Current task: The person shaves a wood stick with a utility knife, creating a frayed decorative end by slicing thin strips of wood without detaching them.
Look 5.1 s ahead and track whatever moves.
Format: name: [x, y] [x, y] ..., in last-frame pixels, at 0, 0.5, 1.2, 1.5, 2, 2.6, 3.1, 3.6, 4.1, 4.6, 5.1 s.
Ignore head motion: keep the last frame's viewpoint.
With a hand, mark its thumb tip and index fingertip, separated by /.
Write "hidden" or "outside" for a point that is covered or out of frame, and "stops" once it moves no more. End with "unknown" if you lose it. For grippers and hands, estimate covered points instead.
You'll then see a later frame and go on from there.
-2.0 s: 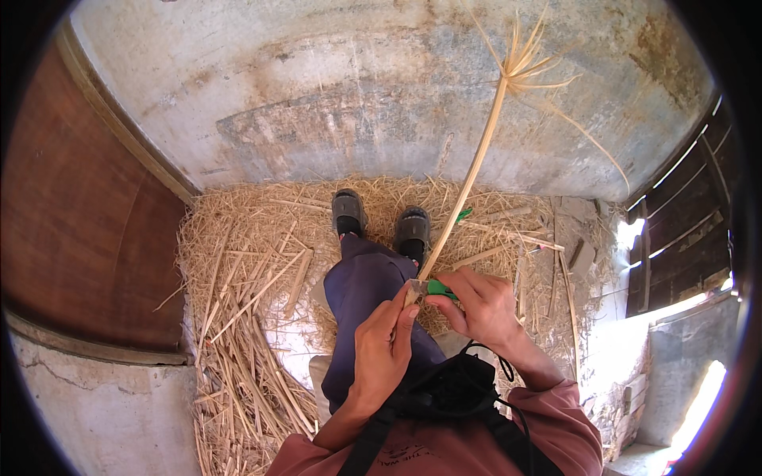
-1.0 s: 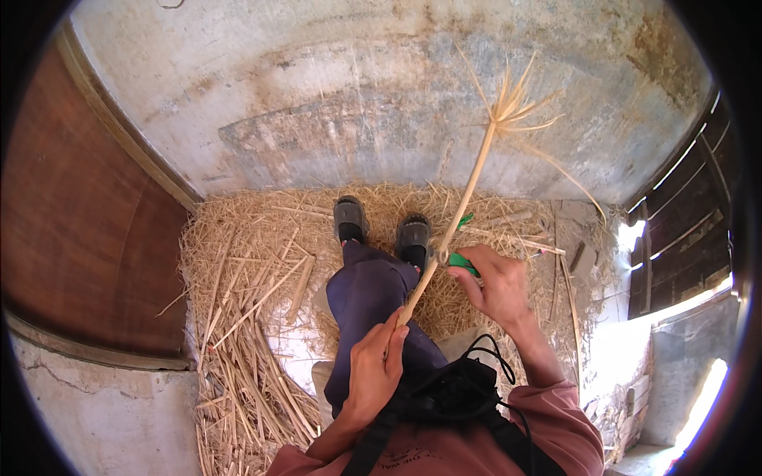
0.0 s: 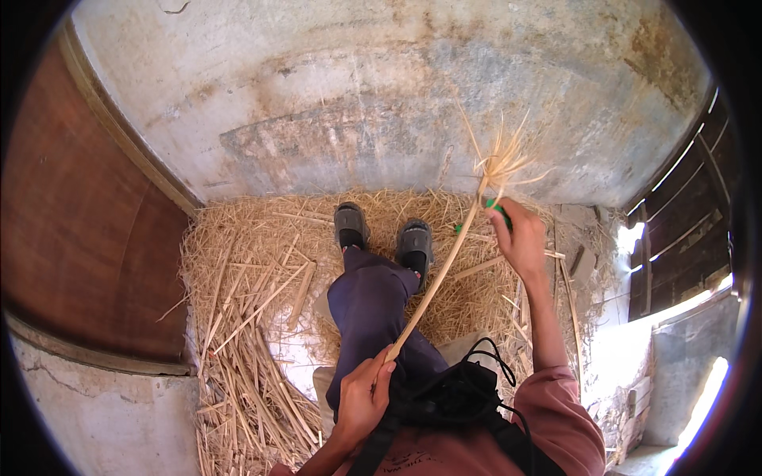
wood stick with frayed end: [445, 267] [448, 276] [466, 262] [478, 244] [475, 187] [474, 188] [472, 193] [473, 219] [474, 207] [473, 210] [470, 214]
green utility knife: [497, 208] [507, 215] [499, 253] [513, 242] [447, 312] [439, 311] [440, 306] [470, 275] [462, 284] [461, 289] [447, 292]
left hand: [390, 363]/[388, 345] [390, 361]/[391, 351] [397, 342]/[397, 322] [409, 334]/[407, 320] [432, 323]/[418, 288] [426, 319]/[419, 291] [421, 314]/[415, 289] [419, 324]/[408, 301] [425, 307]/[423, 286] [423, 310]/[423, 291] [419, 319]/[416, 300]
right hand: [488, 210]/[494, 205] [502, 210]/[495, 218] [475, 249]/[470, 237] [494, 228]/[484, 218] [433, 326]/[443, 301] [427, 324]/[438, 298] [429, 316]/[439, 294] [456, 283]/[467, 267] [446, 295]/[459, 275] [443, 305]/[449, 284] [435, 304]/[446, 281]

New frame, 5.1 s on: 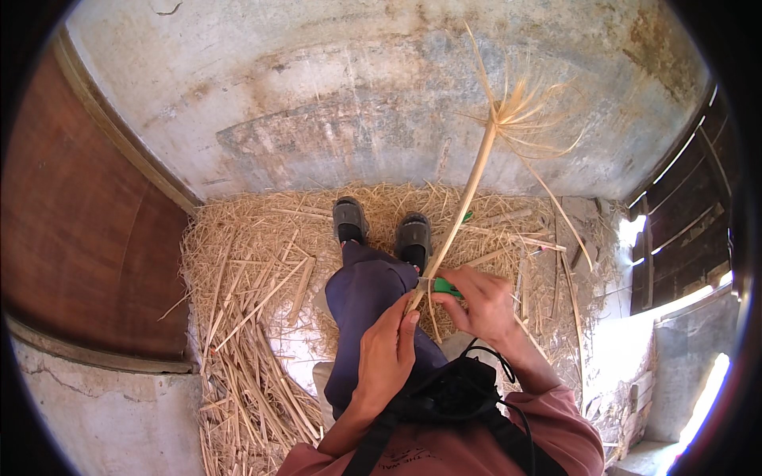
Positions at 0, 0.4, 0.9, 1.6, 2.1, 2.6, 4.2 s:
wood stick with frayed end: [466, 207] [461, 219] [451, 254] [445, 243] [454, 217] [454, 216] [438, 266]
green utility knife: [443, 286] [462, 268] [490, 224] [490, 217] [432, 296] [440, 283] [501, 206]
left hand: [414, 314]/[412, 294] [410, 320]/[408, 305] [400, 344]/[399, 330] [396, 323]/[410, 319] [424, 310]/[419, 297] [415, 305]/[417, 295] [391, 349]/[391, 341]
right hand: [431, 298]/[442, 275] [447, 278]/[460, 259] [478, 231]/[485, 222] [484, 225]/[482, 220] [423, 306]/[433, 290] [431, 292]/[443, 276] [495, 205]/[496, 207]

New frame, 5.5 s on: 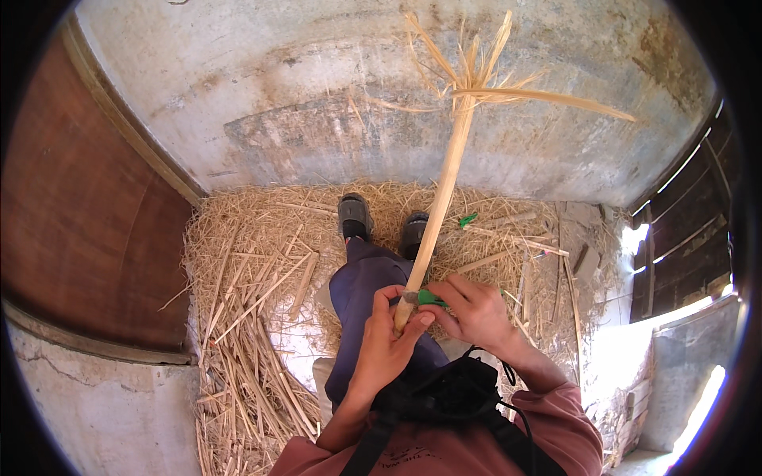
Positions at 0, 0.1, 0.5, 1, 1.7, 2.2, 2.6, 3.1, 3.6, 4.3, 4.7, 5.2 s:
wood stick with frayed end: [442, 202] [443, 203] [444, 193] [442, 190] [444, 212] [437, 222] [460, 263] [452, 216] [478, 204] [458, 184] [469, 225] [464, 191]
green utility knife: [429, 299] [437, 283] [427, 308] [429, 299] [449, 265] [446, 264] [519, 208] [509, 242] [510, 215] [440, 281] [528, 204] [437, 302]
left hand: [429, 313]/[404, 291] [429, 315]/[406, 295] [436, 315]/[404, 293] [432, 310]/[401, 296] [414, 316]/[396, 311] [402, 327]/[385, 321] [400, 357]/[389, 348] [404, 317]/[418, 322] [420, 314]/[423, 313] [413, 306]/[410, 307] [411, 335]/[411, 344] [418, 316]/[406, 330]
right hand: [426, 310]/[432, 291] [431, 295]/[441, 277] [429, 319]/[431, 299] [429, 307]/[434, 288] [437, 279]/[449, 261] [439, 274]/[449, 258] [507, 206]/[512, 204] [492, 242]/[493, 232] [476, 209]/[474, 196] [429, 294]/[441, 274] [516, 204]/[519, 203] [428, 313]/[441, 293]

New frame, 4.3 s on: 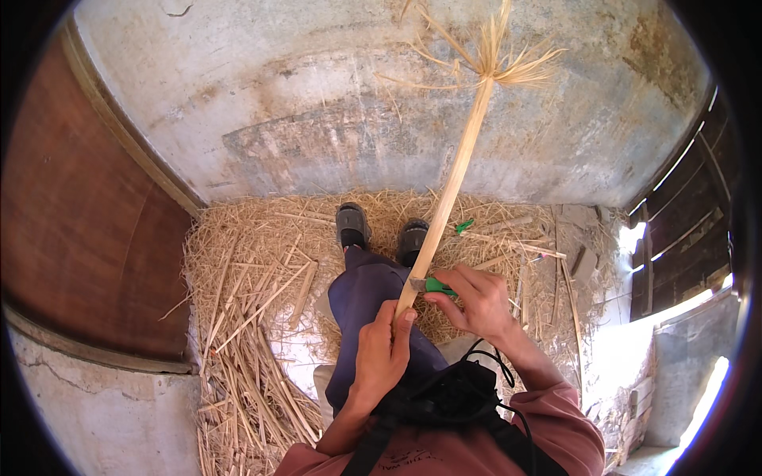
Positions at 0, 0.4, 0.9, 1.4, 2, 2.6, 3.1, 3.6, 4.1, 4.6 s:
wood stick with frayed end: [451, 190] [463, 231] [457, 197] [448, 198] [461, 242] [464, 220] [454, 207] [447, 197] [446, 195] [452, 202]
green utility knife: [436, 286] [521, 208] [434, 306] [433, 297] [498, 236] [480, 253] [433, 297] [422, 311] [428, 303] [435, 293]
left hand: [411, 310]/[407, 311] [409, 338]/[410, 348] [416, 319]/[404, 334] [410, 321]/[397, 338] [406, 344]/[392, 359] [421, 311]/[413, 301] [428, 310]/[415, 296] [432, 315]/[395, 287] [435, 313]/[397, 287] [431, 310]/[409, 300]
right hand: [426, 298]/[437, 279] [509, 209]/[512, 207] [425, 316]/[437, 297] [424, 310]/[437, 292] [483, 242]/[484, 229] [444, 259]/[442, 242] [427, 309]/[436, 290] [423, 320]/[425, 305] [428, 313]/[430, 293] [433, 302]/[441, 283]

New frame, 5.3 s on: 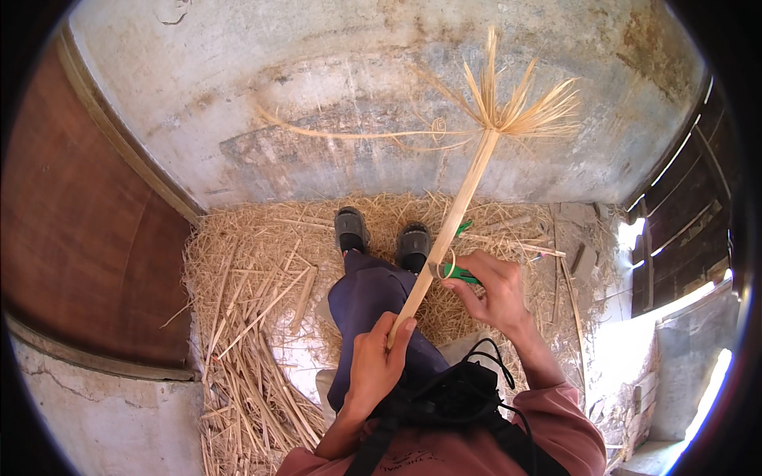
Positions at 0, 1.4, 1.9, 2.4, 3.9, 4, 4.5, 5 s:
wood stick with frayed end: [449, 231] [439, 270] [434, 226] [442, 214] [444, 234] [445, 237] stops
green utility knife: [455, 273] [494, 209] [444, 294] [426, 311] [455, 276] [456, 278] [454, 278] [462, 269]
left hand: [410, 320]/[400, 334] [398, 353]/[389, 367] [409, 325]/[398, 335] [418, 318]/[410, 319] [412, 327]/[400, 345] [411, 326]/[401, 344] [408, 330]/[397, 346] [411, 334]/[394, 353]
right hand: [443, 283]/[454, 268] [491, 210]/[487, 213] [433, 304]/[444, 287] [420, 321]/[426, 303] [446, 287]/[456, 272] [446, 288]/[455, 273] [441, 289]/[453, 273] [452, 273]/[462, 259]

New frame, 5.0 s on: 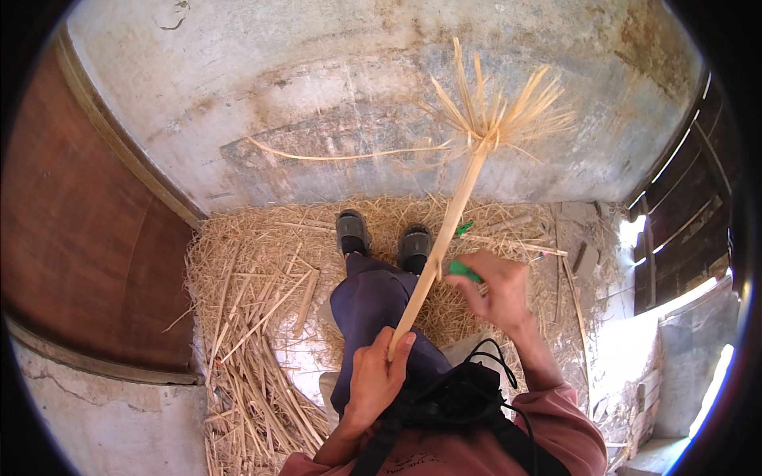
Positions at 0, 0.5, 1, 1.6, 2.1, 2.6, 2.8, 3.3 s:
wood stick with frayed end: [442, 244] [446, 277] [443, 274] [433, 248] [431, 243] [430, 244] [439, 259] [450, 251]
green utility knife: [461, 270] [510, 210] [504, 245] [476, 255] [438, 292] [435, 289] [487, 233] [471, 267]
left hand: [411, 335]/[395, 355] [410, 358]/[395, 373] [408, 351]/[395, 361] [414, 315]/[416, 311] [425, 319]/[417, 304] [409, 307]/[413, 303] [414, 322]/[419, 323] [428, 319]/[420, 302]
right hand: [451, 274]/[460, 259] [496, 208]/[500, 203] [474, 245]/[475, 236] [453, 254]/[458, 238] [428, 305]/[438, 286] [427, 300]/[437, 283] [473, 237]/[482, 228] [439, 271]/[439, 268]

